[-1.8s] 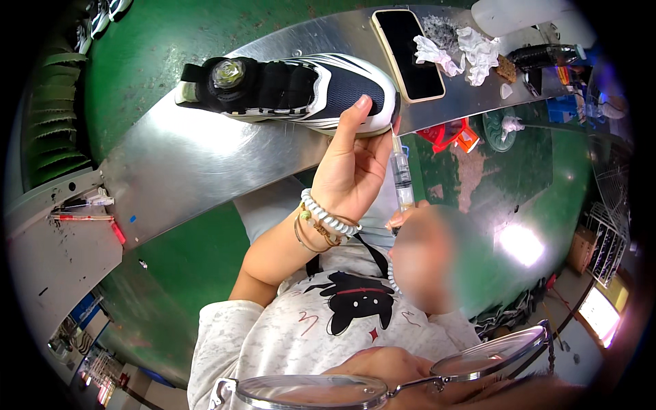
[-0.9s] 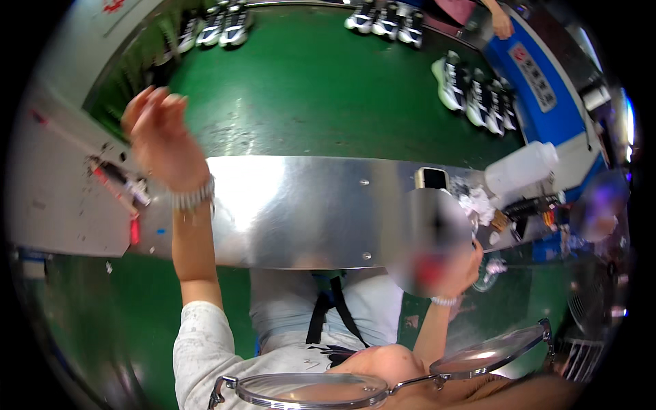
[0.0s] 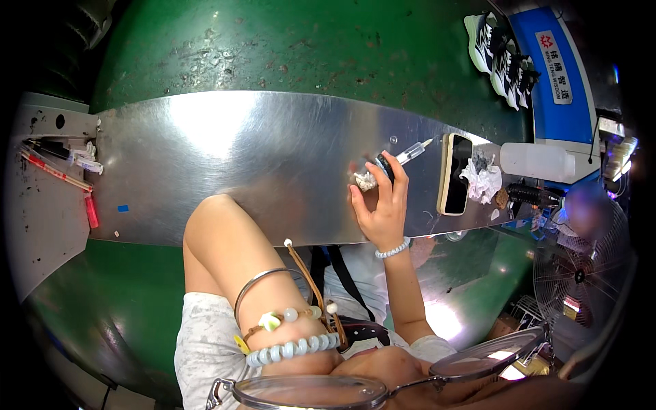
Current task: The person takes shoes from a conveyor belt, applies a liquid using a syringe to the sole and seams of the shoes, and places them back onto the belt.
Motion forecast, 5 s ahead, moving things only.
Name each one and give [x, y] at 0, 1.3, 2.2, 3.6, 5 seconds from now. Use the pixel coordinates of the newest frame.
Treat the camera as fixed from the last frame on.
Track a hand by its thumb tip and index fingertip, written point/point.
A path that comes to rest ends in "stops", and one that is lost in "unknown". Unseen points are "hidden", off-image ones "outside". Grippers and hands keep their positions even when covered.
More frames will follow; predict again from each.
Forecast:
clear syringe with wrapped grip: [396, 162] [392, 172] [368, 169] [345, 46] [329, 48]
right hand: [357, 188]/[372, 165] [359, 214]/[371, 189] [344, 214]/[346, 198] [319, 85]/[324, 81] [313, 78]/[307, 70]

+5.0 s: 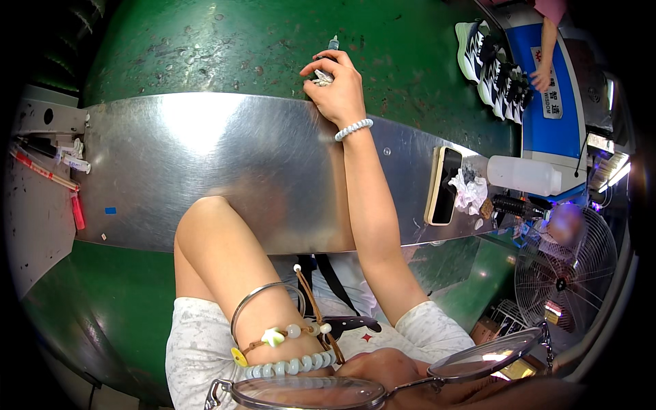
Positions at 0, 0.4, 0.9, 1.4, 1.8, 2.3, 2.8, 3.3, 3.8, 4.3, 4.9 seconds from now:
clear syringe with wrapped grip: [330, 55] [344, 59] [385, 54] [380, 60] [327, 49] [305, 57] [303, 57] [304, 59] [348, 72] [472, 240] [462, 200]
right hand: [311, 84]/[306, 76] [320, 65]/[324, 58] [435, 75]/[408, 53] [424, 71]/[399, 58] [306, 68]/[312, 51] [287, 84]/[288, 80] [286, 84]/[287, 78] [286, 86]/[287, 80] [324, 110]/[330, 108] [460, 233]/[465, 235] [457, 205]/[472, 199]

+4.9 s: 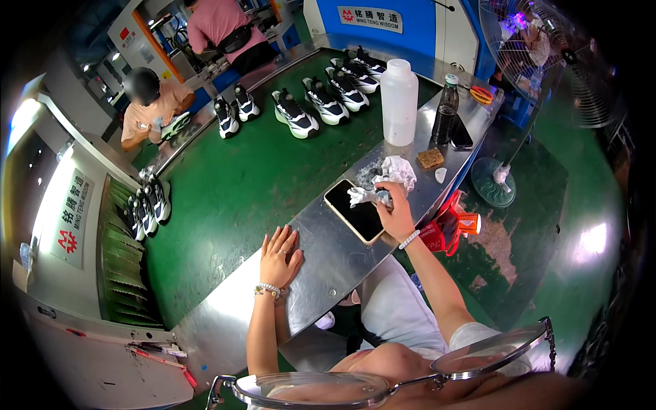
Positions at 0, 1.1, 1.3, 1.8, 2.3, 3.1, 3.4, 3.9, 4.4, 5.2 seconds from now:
clear syringe with wrapped grip: [381, 195] [367, 159] [367, 159] [367, 159] [366, 162] [364, 241] [352, 253] [346, 263] [350, 282] [333, 269]
navy and white sneaker with green sole: [294, 114] [299, 112] [305, 116] [291, 176] [274, 303] [294, 267] [293, 266] [284, 260] [281, 270] [290, 307]
navy and white sneaker with green sole: [325, 100] [325, 100] [325, 100] [329, 131] [324, 142] stops
navy and white sneaker with green sole: [346, 88] [349, 81] [348, 89] [346, 112] [350, 127] stops
left hand: [300, 252]/[295, 232] [310, 114]/[283, 118] [314, 118]/[293, 117] [282, 194]/[279, 187] [239, 319]/[227, 306] [289, 249]/[276, 224] [304, 260]/[288, 227] [276, 257]/[265, 228] [228, 249]/[227, 232] [247, 340]/[253, 340]
right hand: [382, 203]/[381, 187] [343, 91]/[360, 78] [345, 103]/[358, 88] [358, 130]/[363, 115] [356, 175]/[364, 151] [458, 229]/[385, 256] [444, 221]/[381, 271] [405, 251]/[363, 285] [387, 272]/[361, 300] [357, 256]/[334, 278]

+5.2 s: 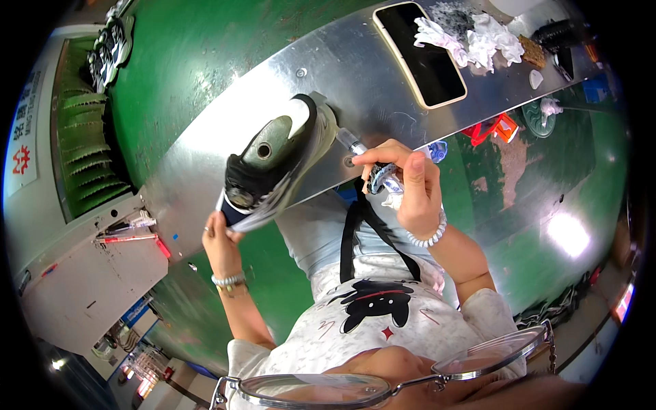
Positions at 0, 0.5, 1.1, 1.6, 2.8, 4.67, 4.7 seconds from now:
clear syringe with wrapped grip: [369, 164] [369, 209] [445, 240] [442, 208] [474, 150] [457, 118] [443, 136]
navy and white sneaker with green sole: [277, 164] [313, 172] [319, 155] [323, 119] hidden hidden hidden
navy and white sneaker with green sole: outside outside outside outside outside [204, 276] [205, 281]
left hand: [217, 212]/[225, 210] [326, 254]/[329, 218] [388, 209]/[399, 158] [396, 131]/[405, 97] [106, 121]/[109, 112] [191, 204]/[174, 138] [202, 209]/[181, 137]
right hand: [420, 153]/[360, 166] [421, 198]/[367, 211] [513, 285]/[443, 263] [489, 289]/[430, 240] [490, 169]/[470, 144] [513, 144]/[458, 99] [529, 182]/[460, 130]

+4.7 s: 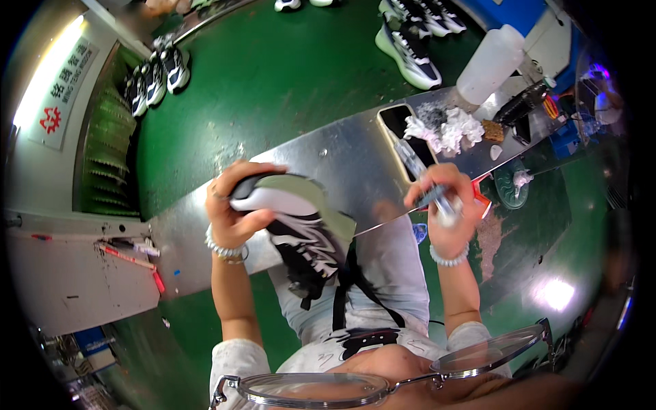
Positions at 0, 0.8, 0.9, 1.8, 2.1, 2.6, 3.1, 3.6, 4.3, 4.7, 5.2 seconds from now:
clear syringe with wrapped grip: [423, 179] [380, 230] [379, 232] [373, 235] [355, 226] [355, 246] [390, 273] [411, 256] [408, 247] [398, 248] [413, 246]
navy and white sneaker with green sole: [299, 234] [290, 179] [294, 164] [292, 195] [282, 220] [300, 236] [303, 231] [325, 212] [324, 195] [321, 179] [295, 195]
left hand: [271, 214]/[260, 165] [299, 205]/[284, 147] [288, 195]/[264, 146] [212, 160]/[206, 156] [218, 247]/[219, 242] [311, 308]/[312, 276] [344, 289]/[357, 258] [377, 238]/[380, 194] [378, 211]/[373, 171] [365, 187]/[374, 185] [344, 212]/[356, 205]
right hand: [475, 198]/[433, 180] [463, 265]/[407, 263] [453, 260]/[400, 259] [407, 241]/[380, 250] [384, 227]/[361, 233] [392, 239]/[369, 249] [432, 279]/[408, 278] [447, 287]/[422, 273] [446, 293]/[416, 268] [429, 295]/[401, 277] [407, 302]/[391, 275]

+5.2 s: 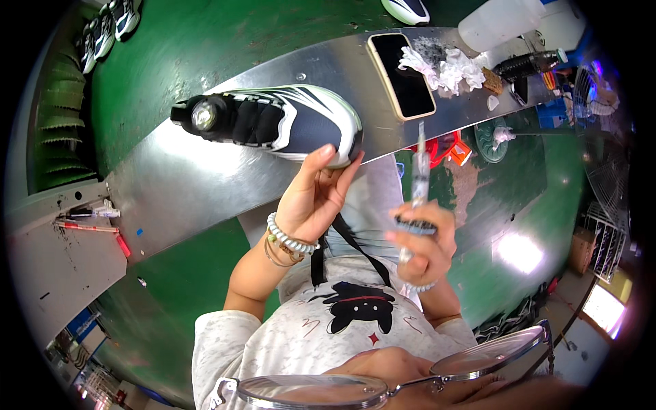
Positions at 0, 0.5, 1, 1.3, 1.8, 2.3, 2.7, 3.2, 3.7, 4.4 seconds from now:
clear syringe with wrapped grip: [419, 195] [393, 150] [374, 150] [376, 142] [443, 133] [384, 137] [256, 117] [251, 96] [285, 95] [441, 79]
navy and white sneaker with green sole: [272, 123] [263, 146] hidden hidden hidden hidden hidden hidden hidden hidden
navy and white sneaker with green sole: [407, 10] [407, 10] [407, 10] [407, 10] [407, 10] [407, 10] [407, 10] [407, 10] [407, 10] outside
left hand: [330, 147]/[343, 139] [320, 192]/[333, 161] [84, 135]/[86, 146] [139, 67]/[144, 60] outside/[370, 7] [227, 34]/[225, 28] [89, 119]/[74, 118] [67, 138]/[58, 144] [113, 93]/[98, 99] outside
right hand: [412, 263]/[390, 227] [350, 216]/[361, 171] [344, 180]/[353, 153] [345, 183]/[352, 153] [408, 160]/[413, 141] [357, 178]/[356, 152] [255, 164]/[236, 142] [236, 145]/[230, 120] [268, 155]/[259, 119] [436, 87]/[438, 68]

